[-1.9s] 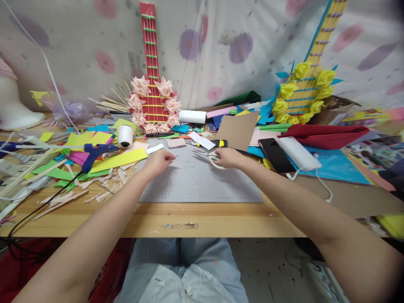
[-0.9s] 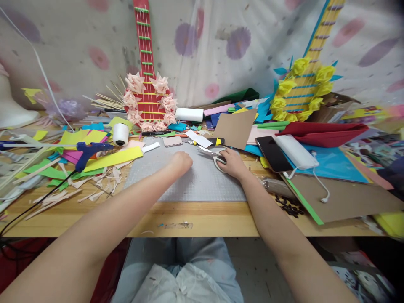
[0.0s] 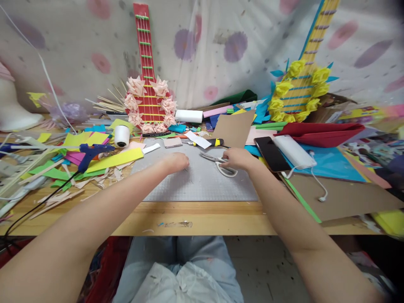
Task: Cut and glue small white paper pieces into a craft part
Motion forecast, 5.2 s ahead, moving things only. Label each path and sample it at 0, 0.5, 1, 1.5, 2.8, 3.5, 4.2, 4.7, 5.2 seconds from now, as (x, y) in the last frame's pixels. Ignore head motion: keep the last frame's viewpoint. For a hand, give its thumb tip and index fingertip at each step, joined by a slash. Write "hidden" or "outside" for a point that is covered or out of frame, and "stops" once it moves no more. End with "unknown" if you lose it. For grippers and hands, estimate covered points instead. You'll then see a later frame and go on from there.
bunch of short wire pieces: (187, 166) (185, 164) (182, 159) (181, 161) (182, 161) (182, 161) (180, 160) (180, 159) (182, 163)
right hand: (221, 165)/(226, 161) (206, 159)/(206, 157) (182, 156)/(184, 154) (183, 158)/(186, 158) (183, 160)/(183, 161) (182, 160)/(183, 161) (181, 161)/(185, 160) (183, 157)/(187, 158) (180, 158)/(182, 160)

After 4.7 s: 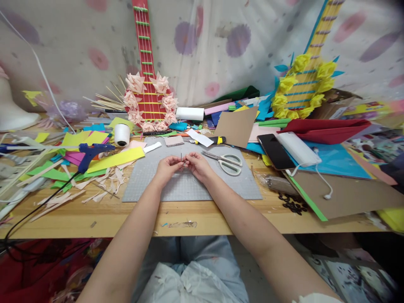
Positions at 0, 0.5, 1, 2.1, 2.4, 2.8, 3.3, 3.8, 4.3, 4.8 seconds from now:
bunch of short wire pieces: (182, 158) (184, 162) (184, 162) (184, 162) (185, 163) (186, 163) (189, 158) (199, 158) (198, 151) (187, 154)
left hand: (187, 163)/(183, 161) (187, 164)/(185, 163) (187, 164)/(184, 162) (186, 164)/(184, 162) (186, 165)/(184, 162) (186, 167)/(187, 164) (189, 161)/(190, 163) (199, 169)/(201, 156) (156, 164)/(158, 157) (188, 160)/(189, 158)
right hand: (185, 156)/(190, 157) (182, 157)/(184, 159) (183, 157)/(185, 159) (184, 156)/(184, 158) (183, 157)/(185, 158) (184, 158)/(186, 158) (188, 155)/(188, 147) (200, 149)/(198, 149) (197, 153)/(195, 153) (187, 153)/(186, 152)

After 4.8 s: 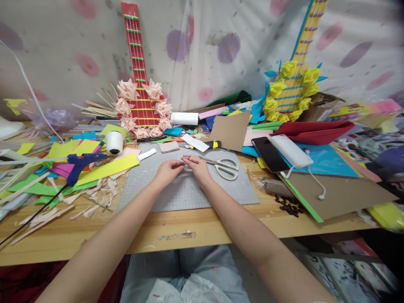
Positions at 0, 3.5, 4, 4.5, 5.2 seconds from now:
red paper guitar with pink roses: (142, 101) (154, 93) (181, 100) stops
bunch of short wire pieces: (184, 161) (172, 165) stops
left hand: (185, 167)/(186, 165) (116, 102)/(124, 106) (150, 108)/(154, 110) (126, 112)/(126, 113) (128, 109)/(125, 111)
right hand: (184, 160)/(182, 159) (179, 102)/(177, 107) unknown

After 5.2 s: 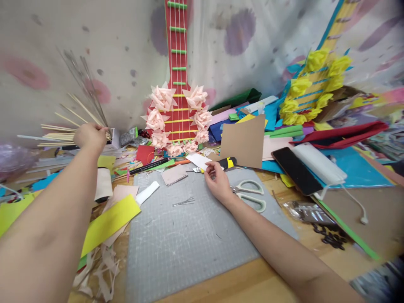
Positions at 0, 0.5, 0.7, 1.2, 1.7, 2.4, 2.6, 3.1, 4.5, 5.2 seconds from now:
long thin wire: (88, 97) (81, 113) (162, 175) (203, 194) (186, 210) (178, 198) (181, 208) (182, 211) (198, 221) (198, 218)
left hand: (109, 130)/(105, 134) (86, 131)/(92, 126) (145, 186)/(149, 185) (195, 218)/(194, 213) (189, 234)/(175, 220) (163, 201)/(162, 195) (167, 208)/(167, 204) (170, 212)/(170, 213) (195, 222)/(195, 222) (194, 222)/(196, 224)
right hand: (206, 173)/(205, 165) (204, 175)/(201, 167) (202, 184)/(197, 175) (222, 184)/(213, 182) (207, 210)/(201, 207) (195, 204)/(195, 201) (193, 202)/(193, 201) (193, 203)/(194, 201) (203, 212)/(197, 203) (201, 208)/(197, 203)

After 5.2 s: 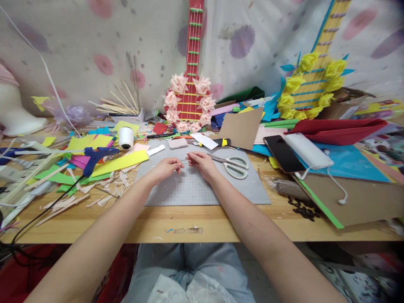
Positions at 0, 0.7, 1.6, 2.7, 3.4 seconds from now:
left hand: (182, 165)/(184, 169) (183, 165)/(184, 169) (182, 163)/(182, 166) (168, 161)/(166, 163) (180, 159)/(179, 162)
right hand: (189, 154)/(188, 154) (188, 155)/(187, 156) (191, 153)/(190, 153) (191, 155)/(193, 155) (234, 170)/(232, 164)

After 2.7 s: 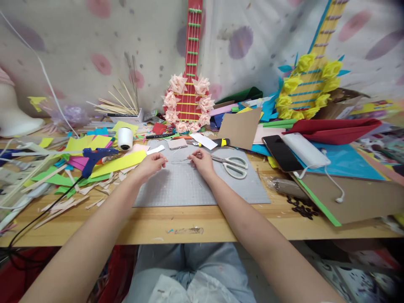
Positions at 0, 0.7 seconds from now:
left hand: (168, 161)/(166, 163) (180, 160)/(179, 162)
right hand: (190, 155)/(192, 155) (233, 169)/(231, 163)

